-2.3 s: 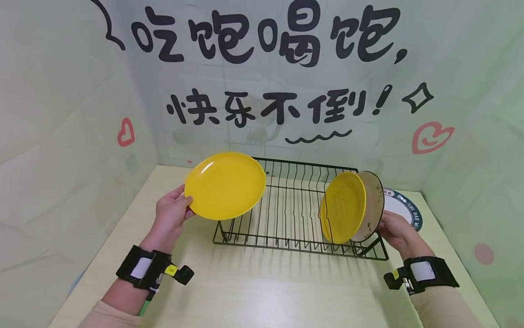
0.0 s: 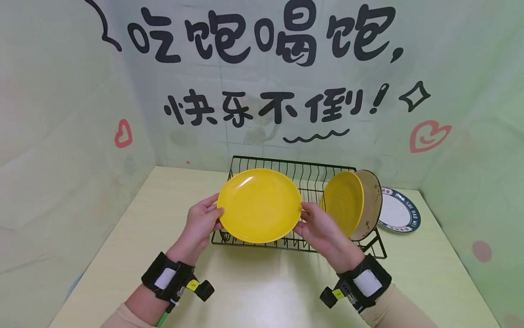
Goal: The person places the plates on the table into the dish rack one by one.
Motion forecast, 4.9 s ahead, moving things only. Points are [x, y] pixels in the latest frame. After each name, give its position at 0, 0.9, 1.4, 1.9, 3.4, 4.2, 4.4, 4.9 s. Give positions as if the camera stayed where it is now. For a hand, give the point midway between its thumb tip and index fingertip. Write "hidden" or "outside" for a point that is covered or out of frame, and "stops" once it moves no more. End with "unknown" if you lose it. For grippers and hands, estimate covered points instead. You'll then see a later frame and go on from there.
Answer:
yellow plate: [260, 206] [266, 204] [275, 202] [279, 201] [325, 178] [330, 190] [329, 194] [325, 199]
right hand: [292, 200] [297, 197] [307, 195] [311, 194] [337, 151] [333, 168] [332, 170] [328, 175]

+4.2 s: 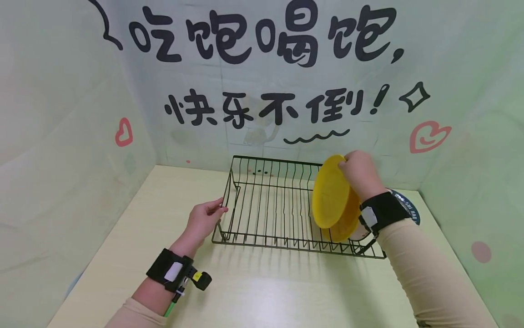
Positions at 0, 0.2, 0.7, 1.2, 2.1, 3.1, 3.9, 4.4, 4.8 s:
yellow plate: [331, 191] [330, 195] [326, 200] [324, 202] stops
right hand: [335, 168] [334, 171] [330, 176] [331, 179] [333, 182] [378, 140] [408, 184] [409, 207] [407, 214]

